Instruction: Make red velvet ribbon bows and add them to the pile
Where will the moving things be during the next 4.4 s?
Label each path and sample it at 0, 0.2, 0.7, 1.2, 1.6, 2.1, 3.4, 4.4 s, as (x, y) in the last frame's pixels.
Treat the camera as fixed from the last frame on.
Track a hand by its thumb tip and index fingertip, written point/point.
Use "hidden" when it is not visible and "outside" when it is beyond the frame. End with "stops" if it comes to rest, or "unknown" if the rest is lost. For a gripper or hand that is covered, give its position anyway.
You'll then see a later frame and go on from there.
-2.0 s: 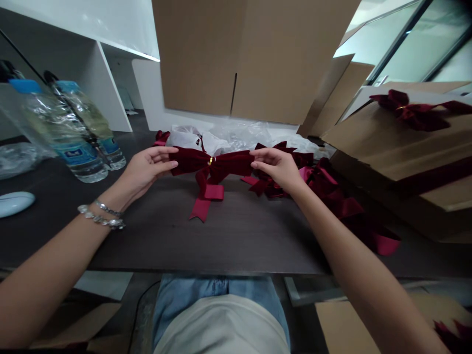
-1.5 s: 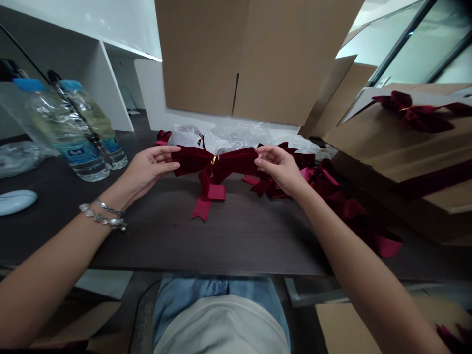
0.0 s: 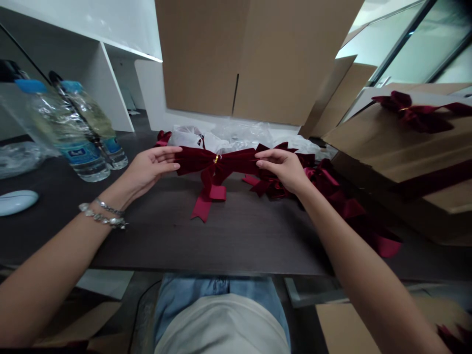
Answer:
red velvet ribbon bow with gold tie: (217, 162) (216, 162) (216, 162) (214, 165) (214, 201) stops
left hand: (182, 165)/(182, 149) (182, 165)/(181, 149) (180, 163)/(178, 149) (156, 169)/(158, 155) (209, 203)/(212, 196) (212, 204)/(215, 204) (208, 203)/(211, 200) (209, 201)/(215, 201)
right hand: (256, 163)/(254, 156) (256, 163)/(255, 155) (257, 162)/(255, 155) (289, 171)/(283, 163) (223, 212)/(228, 214) (236, 194)/(230, 201) (213, 203)/(214, 200) (220, 205)/(219, 201)

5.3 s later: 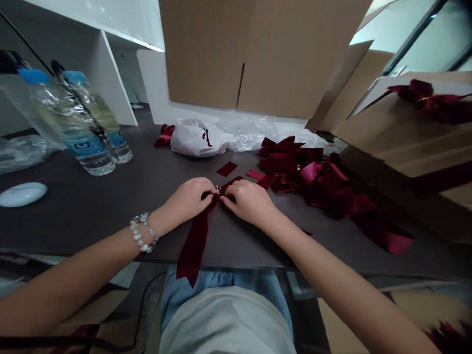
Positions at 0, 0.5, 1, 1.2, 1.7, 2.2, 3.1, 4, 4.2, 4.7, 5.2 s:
red velvet ribbon bow with gold tie: (218, 193) (218, 191) (218, 194) (218, 192) (216, 191) (217, 191) (220, 185) (226, 169) (221, 165) (215, 173) (215, 173)
left hand: (214, 193)/(217, 195) (210, 199)/(213, 197) (210, 199)/(218, 192) (212, 197)/(217, 193) (217, 193)/(215, 193) (217, 192)/(216, 191) (211, 186)/(203, 174) (197, 164)/(192, 143) (192, 159)/(189, 143) (189, 167)/(190, 158) (186, 161)/(181, 154)
right hand: (224, 196)/(228, 197) (227, 190)/(227, 189) (222, 195)/(221, 191) (223, 195)/(221, 193) (220, 195)/(219, 191) (220, 189)/(221, 192) (239, 185)/(240, 179) (256, 166)/(253, 154) (253, 181)/(248, 154) (246, 191)/(239, 170) (248, 183)/(243, 169)

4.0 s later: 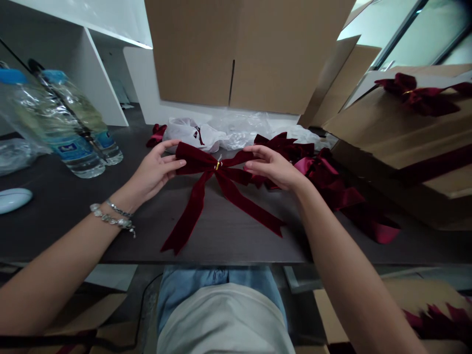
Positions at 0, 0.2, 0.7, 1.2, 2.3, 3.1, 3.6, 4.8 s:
red velvet ribbon bow with gold tie: (218, 167) (213, 163) (207, 172) (207, 172) (214, 165) (215, 166) (213, 165) (213, 163)
left hand: (187, 163)/(182, 142) (182, 158)/(179, 143) (180, 166)/(182, 158) (177, 161)/(172, 154) (183, 167)/(182, 151) (183, 169)/(183, 153) (183, 165)/(182, 151) (182, 166)/(181, 148)
right hand: (247, 164)/(244, 151) (245, 179)/(239, 151) (239, 189)/(232, 168) (241, 181)/(235, 166) (248, 159)/(245, 157) (249, 161)/(247, 158) (244, 173)/(241, 158) (246, 169)/(244, 158)

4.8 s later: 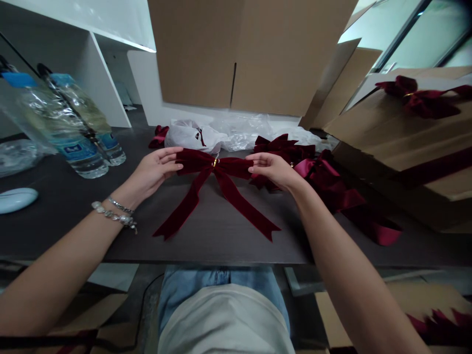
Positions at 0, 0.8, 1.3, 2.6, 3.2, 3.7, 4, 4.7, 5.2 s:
red velvet ribbon bow with gold tie: (215, 164) (212, 165) (213, 166) (216, 165) (215, 185) (216, 183) (213, 171) (212, 183) (209, 173)
left hand: (184, 167)/(184, 149) (182, 159)/(181, 152) (184, 163)/(182, 150) (186, 167)/(185, 154) (197, 181)/(200, 180) (211, 185)/(206, 169) (209, 171)/(201, 162) (215, 184)/(211, 178) (208, 173)/(203, 167)
right hand: (247, 171)/(245, 160) (250, 172)/(245, 159) (251, 171)/(247, 159) (252, 168)/(249, 158) (234, 180)/(230, 180) (215, 187)/(216, 184) (214, 171)/(216, 168) (214, 179)/(215, 183) (221, 184)/(219, 182)

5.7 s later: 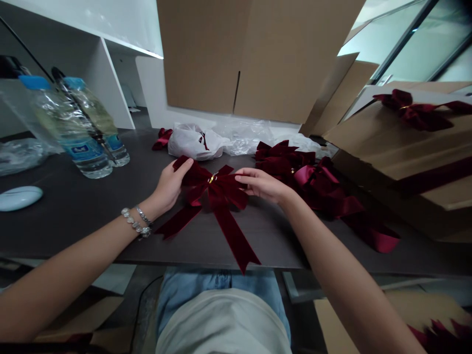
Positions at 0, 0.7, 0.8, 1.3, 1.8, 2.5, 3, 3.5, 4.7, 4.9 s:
red velvet ribbon bow with gold tie: (212, 181) (220, 173) (217, 179) (215, 214) (222, 206) (221, 200) (219, 196) (219, 195) (218, 193) (219, 190)
left hand: (195, 160)/(193, 164) (176, 149)/(176, 156) (155, 143)/(153, 149) (193, 209)/(198, 204) (200, 206)/(206, 201) (199, 196)/(207, 192) (195, 192)/(197, 196) (196, 200)/(192, 197) (191, 191)/(180, 190) (191, 188)/(186, 183)
right hand: (234, 179)/(234, 179) (258, 150)/(256, 154) (266, 149)/(260, 156) (237, 208)/(234, 207) (239, 205)/(236, 204) (243, 197)/(238, 196) (248, 193)/(245, 193) (249, 199)/(248, 197) (250, 193)/(255, 190) (251, 189)/(258, 186)

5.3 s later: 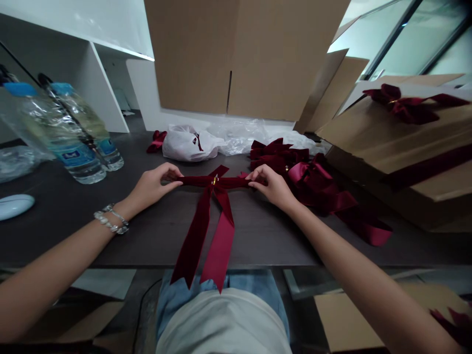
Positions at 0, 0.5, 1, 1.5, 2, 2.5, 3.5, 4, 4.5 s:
red velvet ribbon bow with gold tie: (214, 183) (215, 190) (212, 190) (221, 189) (212, 188) (203, 187) (212, 188) stops
left hand: (184, 182)/(179, 177) (186, 193)/(181, 194) (190, 193)/(187, 188) (216, 194)/(214, 193) (210, 193)/(215, 189) (190, 189)/(199, 187) (211, 191)/(213, 169) (210, 192)/(216, 172) (213, 192)/(218, 176)
right hand: (249, 182)/(255, 179) (246, 188)/(252, 185) (241, 185)/(241, 187) (232, 190)/(232, 191) (216, 188)/(216, 187) (207, 190)/(207, 185) (211, 179)/(211, 180) (219, 182)/(215, 177) (224, 180)/(217, 176)

